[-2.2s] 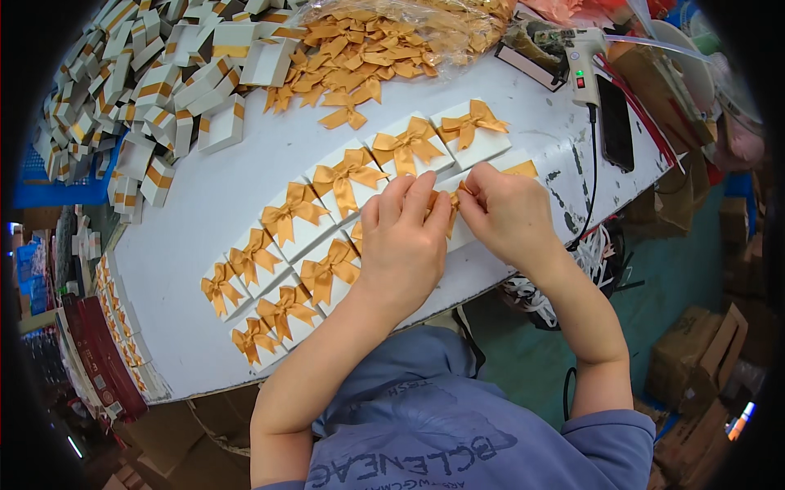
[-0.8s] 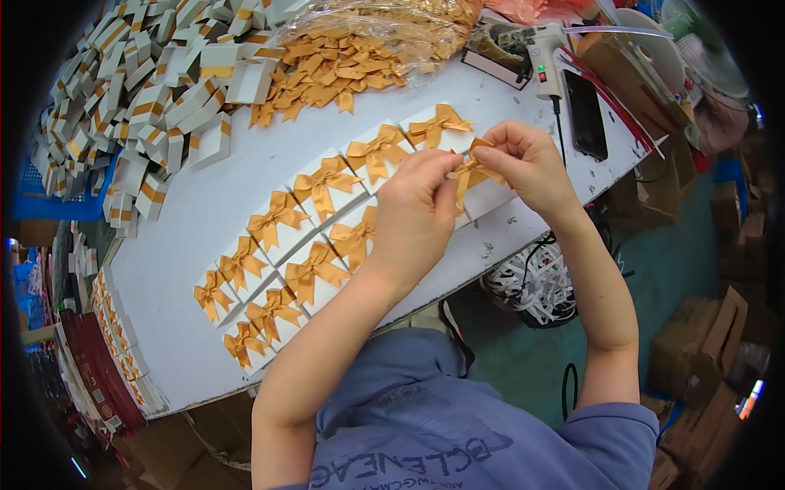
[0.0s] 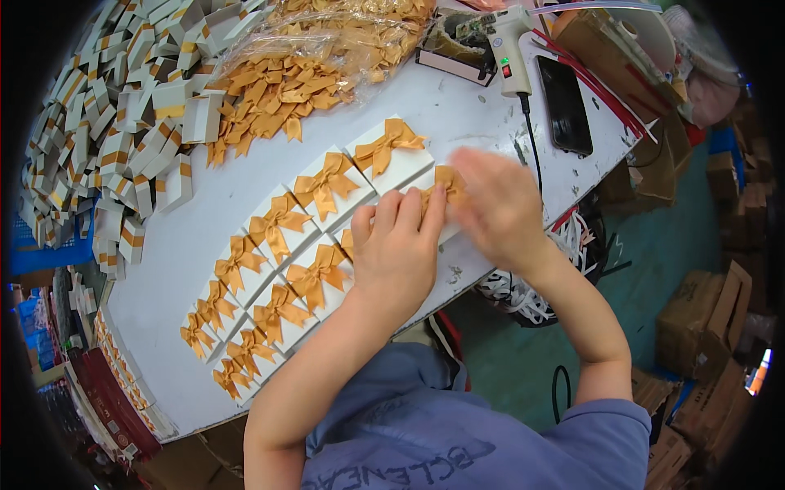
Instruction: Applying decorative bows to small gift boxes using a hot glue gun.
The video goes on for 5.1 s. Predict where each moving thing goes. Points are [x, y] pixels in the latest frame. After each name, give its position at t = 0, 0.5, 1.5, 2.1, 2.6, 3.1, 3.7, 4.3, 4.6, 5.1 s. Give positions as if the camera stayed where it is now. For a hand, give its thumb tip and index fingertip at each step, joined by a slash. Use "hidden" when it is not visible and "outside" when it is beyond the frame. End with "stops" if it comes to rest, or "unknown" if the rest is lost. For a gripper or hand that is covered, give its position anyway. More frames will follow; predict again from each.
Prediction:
white box lid with bow: [200, 336] [200, 336] [200, 336] [206, 327] [188, 369] [167, 418] [162, 418] [157, 419] stops
white box lid with bow: [220, 307] [220, 307] [220, 307] [221, 302] hidden hidden hidden [241, 293] [236, 293] [227, 294]
white box lid with bow: [253, 353] [253, 353] [253, 353] [253, 353] [253, 353] [253, 353] [253, 353] [253, 353] [256, 346] [269, 335]
white box lid with bow: [281, 314] [281, 314] [281, 314] [281, 314] hidden hidden hidden [296, 316] [290, 324] [296, 306]
white box lid with bow: [350, 243] [349, 243] hidden [420, 222] stops
left hand: [423, 230]/[428, 199] [436, 241]/[431, 196] [377, 278]/[361, 233] [232, 323]/[200, 294] [199, 371]/[175, 358] [159, 400]/[146, 402] unknown
right hand: [457, 200]/[465, 158] [450, 248]/[446, 179] [416, 192]/[396, 122] [232, 348]/[190, 292] [254, 372]/[215, 336] [253, 370]/[216, 335] [257, 370]/[218, 333] [287, 311]/[231, 261] [257, 268]/[213, 213] [293, 246]/[270, 187]

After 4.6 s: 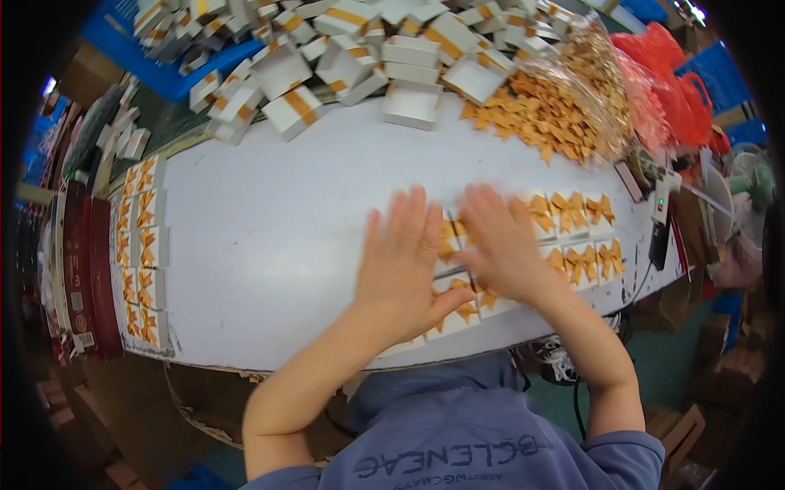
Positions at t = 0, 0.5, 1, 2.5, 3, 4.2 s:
white box lid with bow: [427, 247] [417, 243] [409, 248] hidden hidden hidden
white box lid with bow: [535, 216] [535, 216] [518, 219] hidden hidden hidden
white box lid with bow: [569, 213] [569, 213] [553, 212] hidden hidden hidden
white box lid with bow: [454, 306] [443, 302] [435, 307] hidden hidden hidden
white box lid with bow: [493, 298] [488, 285] [483, 285] hidden hidden hidden
white box lid with bow: [151, 288] [151, 288] [151, 288] [151, 288] [151, 289] [158, 332]
white box lid with bow: [150, 208] [150, 208] [150, 208] [150, 208] [150, 208] [156, 253]
white box lid with bow: [151, 174] [151, 174] [151, 174] [151, 174] [151, 174] [153, 215]
white box lid with bow: [131, 180] [131, 180] [131, 180] [131, 180] [131, 180] [140, 228]
left hand: [452, 290]/[419, 203] [461, 298]/[446, 227] [421, 291]/[394, 224] [114, 292]/[110, 290] [161, 273]/[132, 274] [145, 231]/[137, 222]
right hand: [478, 237]/[492, 172] [512, 237]/[524, 185] [605, 225]/[612, 193] [276, 275]/[249, 231] [233, 250]/[212, 216] [170, 249]/[154, 214]

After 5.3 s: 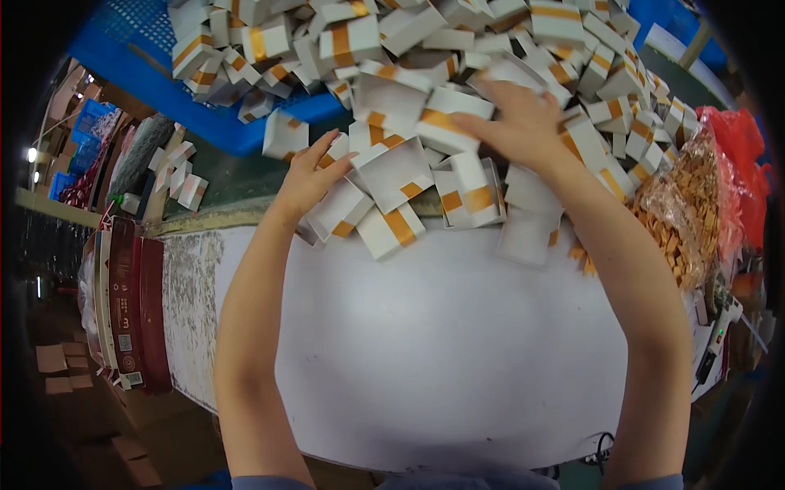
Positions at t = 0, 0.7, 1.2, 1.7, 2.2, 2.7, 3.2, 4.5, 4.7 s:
white box lid with gold stripe: hidden [388, 397] [475, 426] [475, 426] [493, 417] [486, 464] stops
white box lid with gold stripe: hidden [548, 365] [610, 376] stops
white box lid with gold stripe: hidden [429, 365] [400, 372] [479, 356] [478, 347] [478, 367] [533, 456] stops
white box lid with gold stripe: hidden hidden [329, 328] [387, 397] [397, 445] [424, 455] [435, 459] [435, 470] [435, 470]
white box lid with gold stripe: hidden [455, 325] [455, 325] [455, 325] [455, 325] [455, 325] [455, 325] [369, 388] [374, 390]
white box lid with gold stripe: hidden hidden hidden hidden hidden hidden hidden [439, 360] [427, 377]
white box lid with gold stripe: [454, 120] [423, 220] stops
left hand: [348, 162]/[328, 139] [359, 413]/[371, 383] [344, 366]/[330, 350] [355, 419]/[346, 403] [390, 466]/[406, 437] [446, 459]/[425, 438] [456, 447]/[467, 405] [351, 368]/[326, 357] [367, 379]/[335, 353]
right hand: [455, 122]/[484, 82] [569, 369]/[586, 337] [437, 383]/[420, 373] [507, 391]/[513, 369] [502, 441]/[506, 412] [480, 388]/[500, 356] [579, 405]/[604, 374] [447, 385]/[462, 352] [484, 390]/[493, 354]

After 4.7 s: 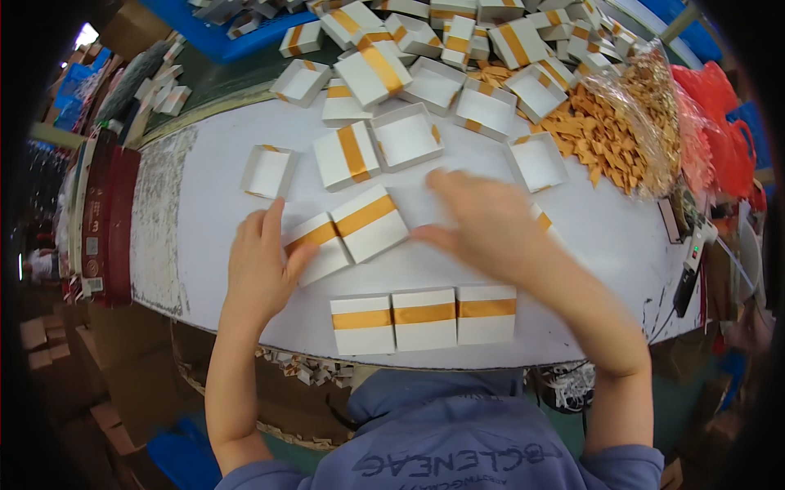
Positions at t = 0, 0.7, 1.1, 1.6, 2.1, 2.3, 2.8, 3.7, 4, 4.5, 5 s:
white box lid with gold stripe: [543, 223] [540, 305] [553, 313] stops
white box lid with gold stripe: [315, 247] [273, 326] stops
white box lid with gold stripe: [368, 223] [306, 326] [322, 328] stops
white box lid with gold stripe: [269, 171] [269, 171] [269, 171] [271, 174] [258, 206] [256, 207] [270, 223] [305, 233] [298, 235] stops
white box lid with gold stripe: [346, 154] [346, 154] [346, 154] [346, 154] [346, 154] [331, 200] [345, 221] stops
white box lid with gold stripe: [406, 135] [406, 135] [406, 135] [406, 135] [408, 172] [420, 172] [421, 195] [422, 232] stops
white box lid with gold stripe: [537, 162] [537, 162] [533, 162] [494, 163] [493, 236] stops
white box lid with gold stripe: [485, 108] [485, 108] [485, 108] [485, 108] [485, 108] [485, 108] [485, 108] [485, 108] [516, 144] [544, 195] [559, 232]
white box lid with gold stripe: [374, 72] [374, 72] [374, 72] [374, 72] [374, 72] [374, 72] [374, 72] [374, 72] [372, 71] [374, 127] [222, 205]
left hand: [310, 240]/[282, 216] [305, 363]/[282, 295] [333, 235]/[323, 172] [299, 207]/[276, 163] [228, 219]/[229, 212] [257, 214]/[243, 177] [303, 239]/[283, 179] [333, 239]/[315, 165] [368, 104]/[356, 44] [308, 147]/[356, 93] [218, 235]/[235, 162]
right hand: [431, 246]/[439, 201] [551, 340]/[555, 282] [536, 234]/[536, 200] [508, 140]/[513, 125] [427, 153]/[435, 147] [354, 228]/[342, 178] [422, 209]/[407, 164] [483, 187]/[481, 142] [514, 151]/[523, 143] [568, 216]/[541, 163] [567, 259]/[556, 197]

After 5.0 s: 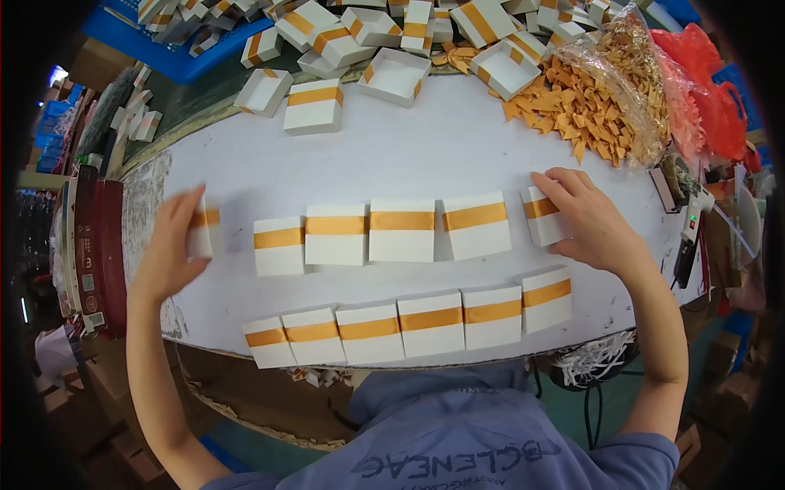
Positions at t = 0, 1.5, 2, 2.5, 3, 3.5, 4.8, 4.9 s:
hot glue gun: [694, 208] [694, 208] [686, 195] [697, 203] [559, 277] [459, 291] [572, 273] [570, 278]
white box lid with gold stripe: [430, 322] [499, 310] [509, 304] stops
white box lid with gold stripe: [546, 299] [586, 277] [629, 262] stops
white box lid with gold stripe: [492, 315] [544, 288] [559, 285] stops
white box lid with gold stripe: [369, 332] [442, 321] stops
white box lid with gold stripe: [313, 336] [387, 338] [394, 335] [387, 338] stops
white box lid with gold stripe: [280, 246] [365, 269] [368, 270] [358, 275] [370, 273] [376, 274] [370, 272] [370, 272]
white box lid with gold stripe: [336, 233] [429, 261] stops
white box lid with gold stripe: [402, 230] [484, 242] [493, 238] stops
white box lid with gold stripe: [477, 225] [533, 229] [546, 226] stops
white box lid with gold stripe: [546, 214] [620, 218] stops
left hand: [204, 256]/[209, 182] [354, 311]/[350, 274] [388, 335]/[368, 286] [365, 324]/[337, 277] [376, 301]/[329, 248] [386, 303]/[337, 247] [491, 347]/[482, 299] [491, 347]/[484, 296]
right hand: [557, 241]/[539, 178] [591, 259]/[604, 222] [678, 194]/[677, 197] [680, 220]/[691, 216] [543, 343]/[524, 296] [457, 328]/[461, 309] [557, 314]/[554, 297] [561, 317]/[557, 300]

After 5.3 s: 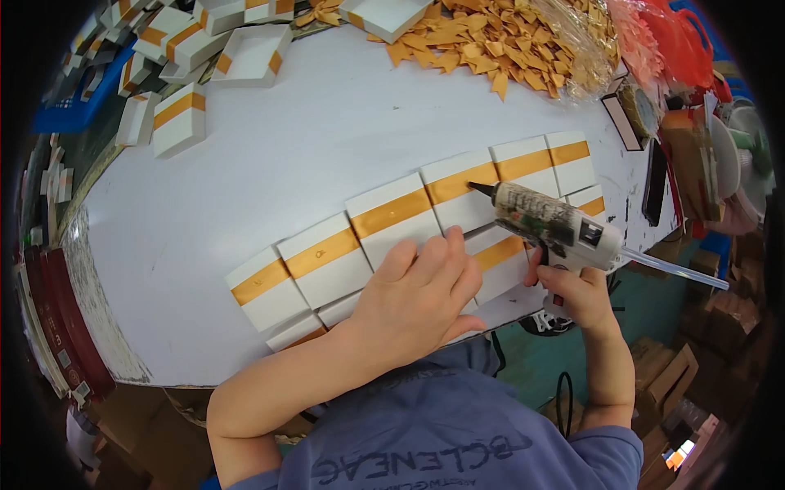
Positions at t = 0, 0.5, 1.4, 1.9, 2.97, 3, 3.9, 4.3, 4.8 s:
hot glue gun: [558, 228] [597, 218] [604, 272] [381, 370] [549, 318] [558, 313] [640, 274] [657, 263] [655, 126]
left hand: [467, 323]/[460, 269] [501, 303]/[510, 242] [474, 373]/[471, 341] [355, 390]/[332, 372] [443, 353]/[425, 340] [453, 353]/[435, 339] [541, 316]/[547, 290] [549, 306]/[563, 273] [492, 344]/[499, 317]
right hand: [547, 275]/[537, 254] [576, 261]/[570, 246] [600, 326]/[562, 298] [405, 391]/[404, 371] [535, 350]/[521, 311] [539, 345]/[527, 306] [612, 302]/[602, 276] [641, 282]/[624, 260] [652, 114]/[639, 120]

